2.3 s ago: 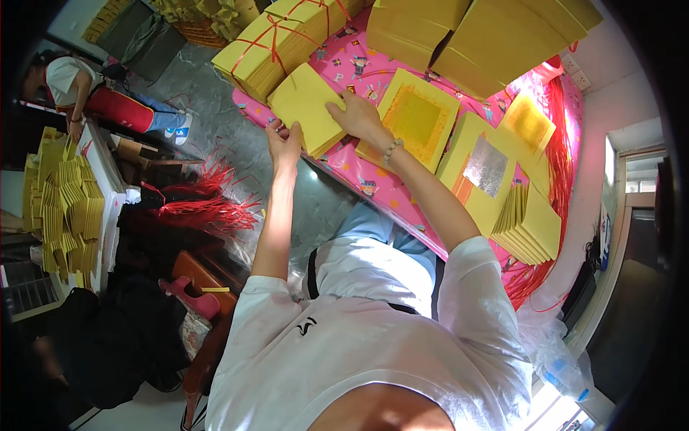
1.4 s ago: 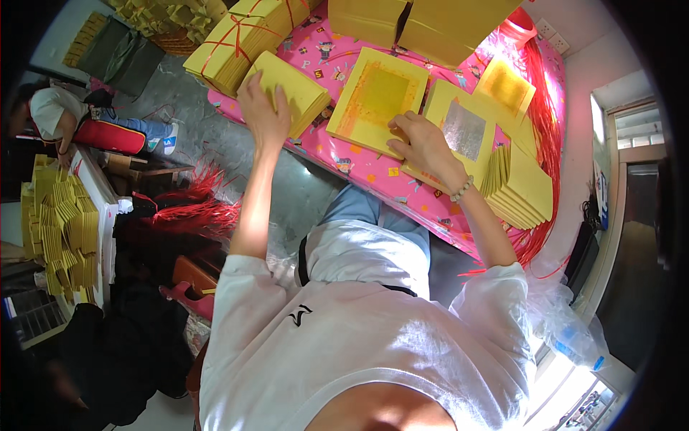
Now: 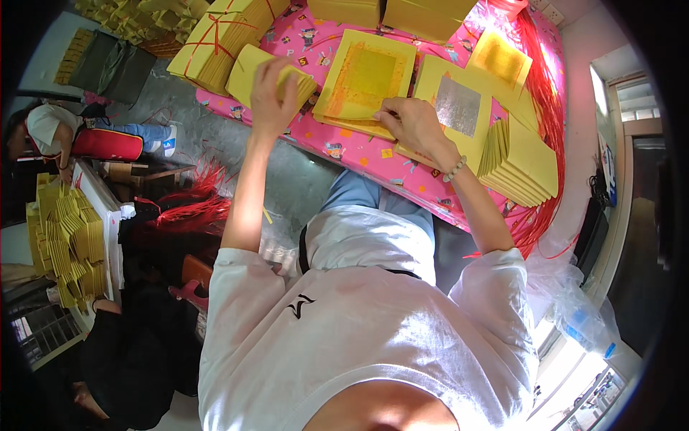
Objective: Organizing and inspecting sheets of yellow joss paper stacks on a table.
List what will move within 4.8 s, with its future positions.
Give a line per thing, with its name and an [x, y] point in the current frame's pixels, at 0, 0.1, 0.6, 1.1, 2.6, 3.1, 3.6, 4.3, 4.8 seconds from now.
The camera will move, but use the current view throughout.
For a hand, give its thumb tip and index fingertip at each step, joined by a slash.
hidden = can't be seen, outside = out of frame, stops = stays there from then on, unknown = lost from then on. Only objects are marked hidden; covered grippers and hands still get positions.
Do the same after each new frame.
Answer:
yellow joss paper sheets with gold foil: [368, 79] [368, 77] [377, 67] [408, 99] [444, 111] [451, 110] [457, 114] [456, 110] [451, 106]
left hand: [298, 78]/[293, 59] [328, 101]/[324, 78] [345, 89]/[352, 76] [390, 115]/[400, 95] [432, 91]/[438, 87] [434, 98]/[438, 80] [438, 106]/[438, 82] [437, 107]/[439, 96] [443, 94]/[445, 81]
right hand: [381, 116]/[390, 119] [381, 115]/[390, 117] [394, 94]/[413, 69] [419, 133]/[442, 73] [457, 117]/[452, 100] [459, 120]/[465, 95] [464, 126]/[474, 101] [459, 123]/[470, 104] [469, 99]/[465, 91]

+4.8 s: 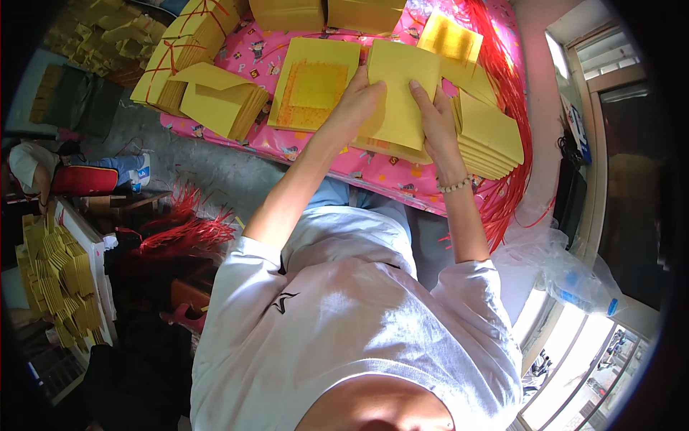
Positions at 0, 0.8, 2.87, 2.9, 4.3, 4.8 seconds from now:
yellow joss paper sheets with gold foil: [399, 94] [397, 99] [384, 121] [383, 123] [361, 100] [354, 102]
left hand: [387, 82]/[389, 69] [385, 85]/[389, 80] [365, 111]/[367, 100] [365, 111]/[366, 100] [344, 90]/[349, 81] [334, 95]/[333, 82]
right hand: [414, 82]/[410, 76] [411, 86]/[404, 80] [422, 103]/[413, 99] [420, 103]/[411, 99] [382, 129]/[378, 130] [386, 120]/[378, 123]

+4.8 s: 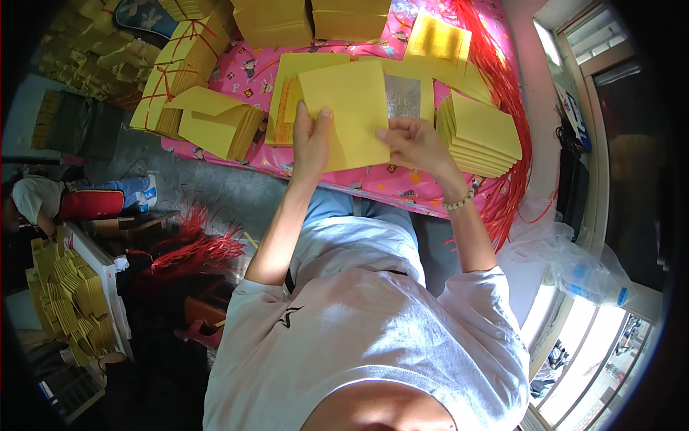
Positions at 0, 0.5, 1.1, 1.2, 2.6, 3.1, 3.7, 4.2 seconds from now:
yellow joss paper sheets with gold foil: [348, 114] [343, 133] [316, 97] [310, 90] [221, 117] [221, 120] stops
left hand: [327, 109]/[325, 97] [323, 128]/[321, 116] [278, 125]/[274, 114] [256, 137]/[249, 127] [214, 138]/[207, 138] [219, 138]/[205, 139] [217, 138]/[203, 136] [219, 138]/[204, 133]
right hand: [380, 130]/[373, 132] [373, 105]/[368, 115] [336, 92]/[333, 82] [329, 82]/[326, 74] [225, 102]/[232, 97] [225, 107]/[233, 98] [219, 102]/[210, 91] [227, 93]/[228, 81]

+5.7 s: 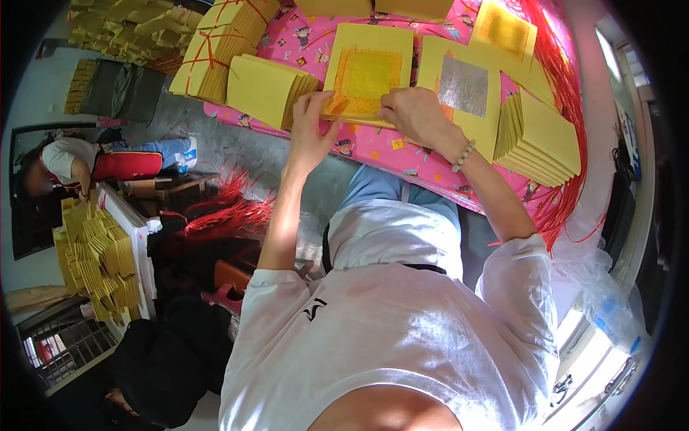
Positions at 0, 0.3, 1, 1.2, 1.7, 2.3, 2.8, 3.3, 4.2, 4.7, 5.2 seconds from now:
yellow joss paper sheets with gold foil: [369, 73] [368, 72] [368, 74] [369, 68] [385, 46] [451, 89] [460, 85] [462, 87] [454, 95] [446, 92] [441, 93]
left hand: [333, 119]/[332, 94] [332, 118]/[327, 95] [334, 118]/[329, 95] [346, 111]/[346, 87] [343, 76]/[346, 61] [424, 105]/[417, 78] [438, 93]/[431, 60] [446, 88]/[449, 66] [442, 91]/[445, 77] [434, 81]/[439, 75] [433, 79]/[436, 79]
right hand: [384, 115]/[394, 114] [385, 107]/[395, 108] [385, 105]/[395, 105] [385, 98]/[395, 99] [408, 80]/[429, 48] [439, 131]/[454, 86] [460, 102]/[469, 80] [463, 101]/[473, 78] [459, 91]/[468, 77] [453, 80]/[451, 74] [452, 81]/[446, 76]

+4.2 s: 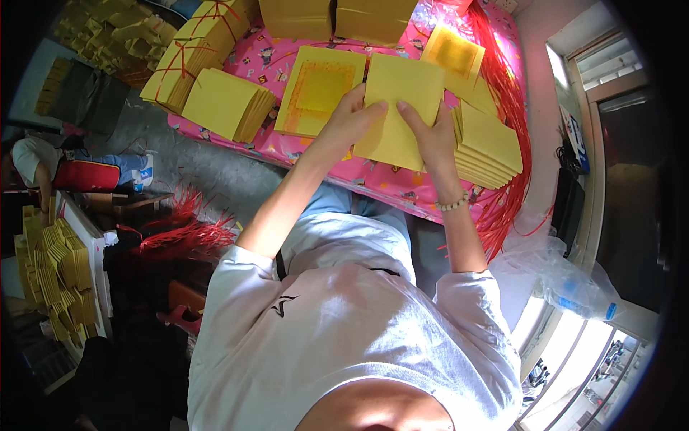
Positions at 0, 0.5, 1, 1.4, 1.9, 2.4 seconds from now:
yellow joss paper sheets with gold foil: [399, 111] [392, 109] [388, 110] [401, 94] [399, 98] [383, 112]
left hand: [387, 105]/[391, 93] [380, 97]/[386, 92] [380, 96]/[383, 96] [382, 89]/[381, 79] [378, 101]/[375, 88] [368, 107]/[368, 93]
right hand: [403, 104]/[412, 93] [398, 96]/[396, 92] [397, 96]/[392, 94] [403, 94]/[409, 80] [395, 116]/[401, 96] [400, 105]/[396, 94]

